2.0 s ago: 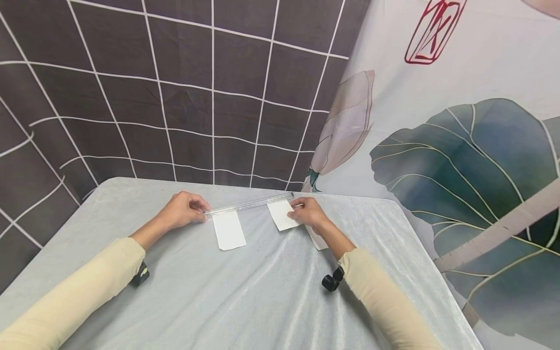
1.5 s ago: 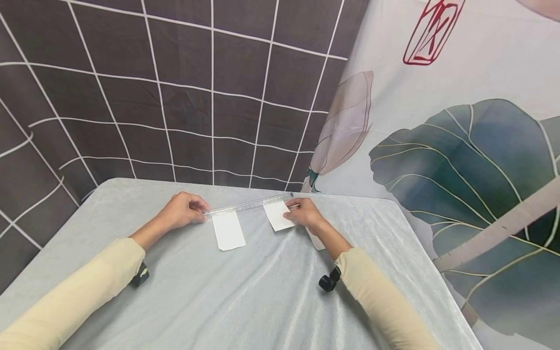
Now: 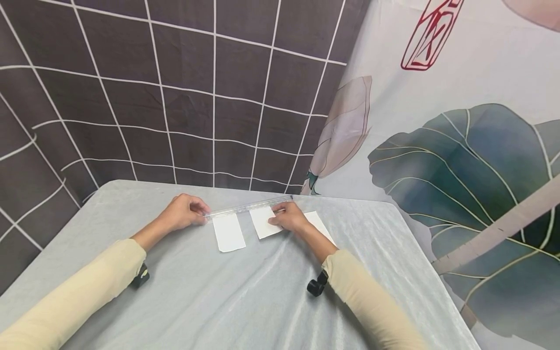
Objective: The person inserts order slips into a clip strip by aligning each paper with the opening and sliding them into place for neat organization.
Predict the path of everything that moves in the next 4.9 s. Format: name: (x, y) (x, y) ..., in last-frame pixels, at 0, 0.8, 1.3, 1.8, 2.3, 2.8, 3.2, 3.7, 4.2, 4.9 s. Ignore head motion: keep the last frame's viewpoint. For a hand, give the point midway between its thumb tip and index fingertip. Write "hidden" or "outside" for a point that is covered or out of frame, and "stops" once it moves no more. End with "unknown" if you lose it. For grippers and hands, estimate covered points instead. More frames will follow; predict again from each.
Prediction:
right hand: (274, 217) (268, 218) (267, 218) (268, 219) (272, 220) (277, 219) (287, 216) (298, 218) (306, 219) (317, 223)

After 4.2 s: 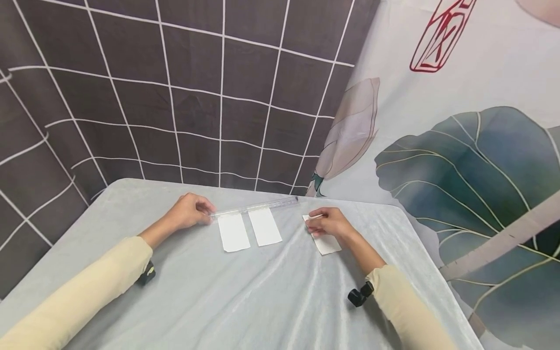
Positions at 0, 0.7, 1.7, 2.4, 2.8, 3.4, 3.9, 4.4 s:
white paper slip: (322, 233) (322, 233) (322, 234) (322, 233) (320, 234) (316, 223) (314, 218) (309, 215)
right hand: (311, 220) (323, 225) (328, 232) (328, 230) (327, 228) (325, 220) (322, 215) (317, 213)

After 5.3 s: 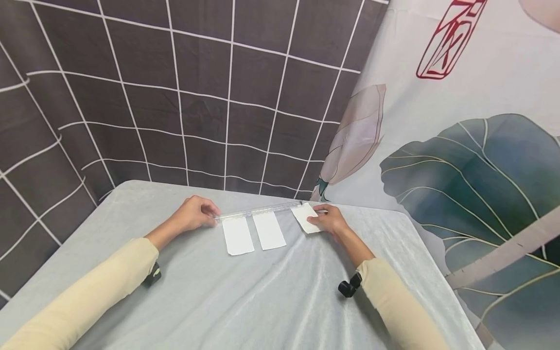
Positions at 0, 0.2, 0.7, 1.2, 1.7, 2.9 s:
white paper slip: (306, 218) (304, 218) (298, 220) (294, 222) (294, 223) (298, 228)
right hand: (315, 214) (312, 215) (305, 216) (301, 217) (305, 204) (310, 209)

